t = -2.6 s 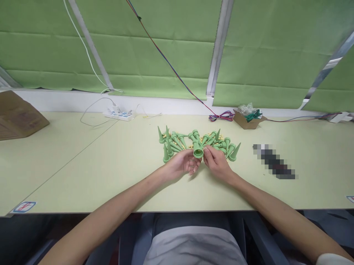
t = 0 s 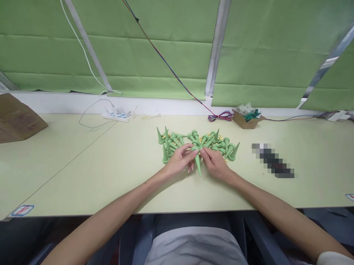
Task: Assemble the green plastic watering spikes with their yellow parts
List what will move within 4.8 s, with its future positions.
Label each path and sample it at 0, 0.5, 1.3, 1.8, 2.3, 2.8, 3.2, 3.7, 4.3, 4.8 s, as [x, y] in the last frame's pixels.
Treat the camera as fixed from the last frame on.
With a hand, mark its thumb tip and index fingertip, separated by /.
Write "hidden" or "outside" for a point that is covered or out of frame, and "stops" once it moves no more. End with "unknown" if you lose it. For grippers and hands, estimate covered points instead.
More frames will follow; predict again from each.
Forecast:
green plastic watering spike: [197, 160] [198, 161] [196, 162] [192, 165] [193, 165] [194, 160] [193, 169] stops
yellow plastic valve: [199, 152] [201, 153] [198, 157] [196, 159] [196, 160] [198, 160] [197, 164] [196, 164] stops
left hand: [201, 151]/[199, 150] [200, 156]/[200, 149] [199, 151]/[202, 148] [198, 150]/[204, 149] [199, 150]/[202, 149] [197, 154]/[200, 154] [196, 157]/[195, 159] [193, 159]/[193, 158] [195, 155]/[192, 150] [196, 158]/[193, 158]
right hand: [201, 150]/[205, 160] [202, 149]/[204, 162] [199, 152]/[205, 164] [198, 154]/[204, 166] [197, 154]/[204, 166] [205, 147]/[206, 155] [207, 145]/[207, 149] [204, 148]/[204, 153] [198, 155]/[199, 160] [198, 158]/[197, 162]

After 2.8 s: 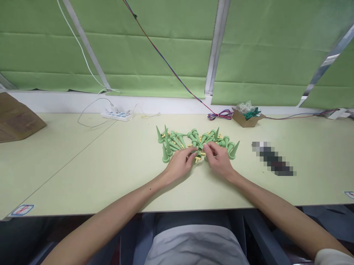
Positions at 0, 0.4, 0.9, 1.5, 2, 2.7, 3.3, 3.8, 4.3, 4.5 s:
green plastic watering spike: [194, 159] [193, 168] [192, 169] [191, 170] [190, 170] [190, 169] [190, 169] [191, 169] stops
left hand: [197, 153]/[200, 153] [195, 156]/[195, 158] [193, 158]/[193, 157] [195, 154]/[192, 149] [196, 156]/[193, 156] [195, 155]/[194, 154] [194, 155]/[193, 156] [194, 155]/[192, 162] stops
right hand: [204, 146]/[206, 154] [207, 144]/[207, 148] [203, 147]/[204, 152] [198, 154]/[199, 159] [198, 156]/[197, 161] [198, 157]/[198, 162] [197, 158]/[198, 163] [197, 157]/[198, 163] [197, 161]/[202, 167] [196, 162]/[201, 168]

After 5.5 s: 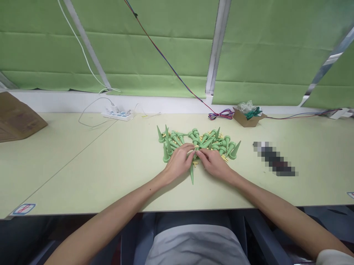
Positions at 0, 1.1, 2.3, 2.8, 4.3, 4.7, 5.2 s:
green plastic watering spike: [192, 168] [191, 167] [191, 167] [192, 166] [192, 156] stops
yellow plastic valve: [196, 163] [196, 163] [196, 164] [196, 164] [197, 152] stops
left hand: [195, 151]/[198, 150] [195, 149]/[197, 151] [197, 149]/[197, 152] [196, 158]/[196, 158] [199, 155]/[199, 147] stops
right hand: [197, 152]/[201, 161] [196, 154]/[193, 156] [198, 151]/[197, 156] [199, 152]/[197, 155] [201, 149]/[208, 160] [200, 150]/[207, 161] [197, 152]/[200, 155]

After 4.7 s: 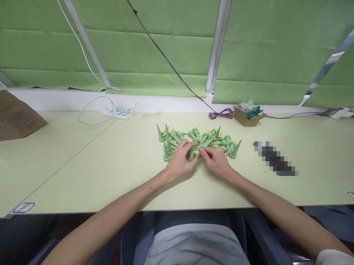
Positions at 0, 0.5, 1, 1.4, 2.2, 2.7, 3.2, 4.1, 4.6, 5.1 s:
right hand: [200, 149]/[207, 160] [197, 151]/[200, 155] [200, 152]/[200, 154] [199, 152]/[200, 155] [200, 151]/[201, 154] [199, 149]/[206, 159] [198, 152]/[200, 153] [198, 152]/[200, 156] [199, 150]/[206, 160] [199, 148]/[207, 161]

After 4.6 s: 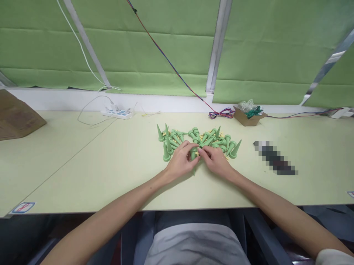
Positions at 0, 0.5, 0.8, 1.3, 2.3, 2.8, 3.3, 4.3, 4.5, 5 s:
right hand: [199, 150]/[206, 159] [199, 148]/[207, 160] [200, 147]/[210, 160] [199, 151]/[201, 156] [199, 151]/[199, 154] [200, 150]/[205, 159] [198, 152]/[201, 158] [198, 152]/[202, 159] [198, 153]/[199, 159] [198, 152]/[203, 160]

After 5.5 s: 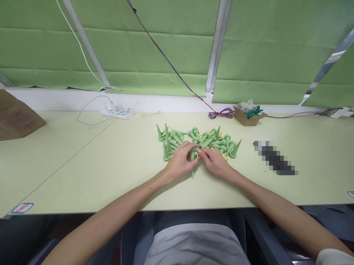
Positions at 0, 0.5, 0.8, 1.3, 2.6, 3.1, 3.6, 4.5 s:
green plastic watering spike: [193, 158] [193, 158] [193, 158] [194, 157] [192, 148] [197, 149] [198, 149] [194, 145]
yellow plastic valve: [197, 154] [197, 155] [197, 154] [198, 154] [192, 142] [194, 145] [192, 147] [189, 148]
left hand: [198, 156]/[201, 148] [199, 157]/[200, 148] [199, 157]/[201, 148] [199, 156]/[200, 147] [191, 152]/[191, 143] [197, 155]/[194, 149] [200, 155]/[192, 150] [198, 151]/[190, 156]
right hand: [198, 151]/[204, 160] [199, 150]/[204, 160] [199, 150]/[205, 160] [200, 147]/[206, 159] [202, 147]/[207, 156] [206, 143]/[211, 154] [209, 141]/[211, 150] [210, 140]/[209, 137]

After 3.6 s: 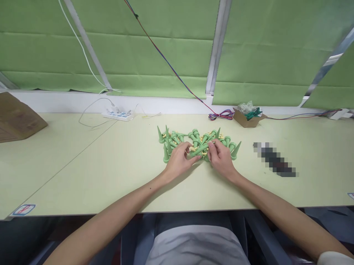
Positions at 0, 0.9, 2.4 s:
left hand: [200, 157]/[193, 151] [199, 152]/[190, 157] [189, 152]/[189, 146]
right hand: [209, 142]/[211, 151] [210, 142]/[209, 138] [199, 156]/[198, 152]

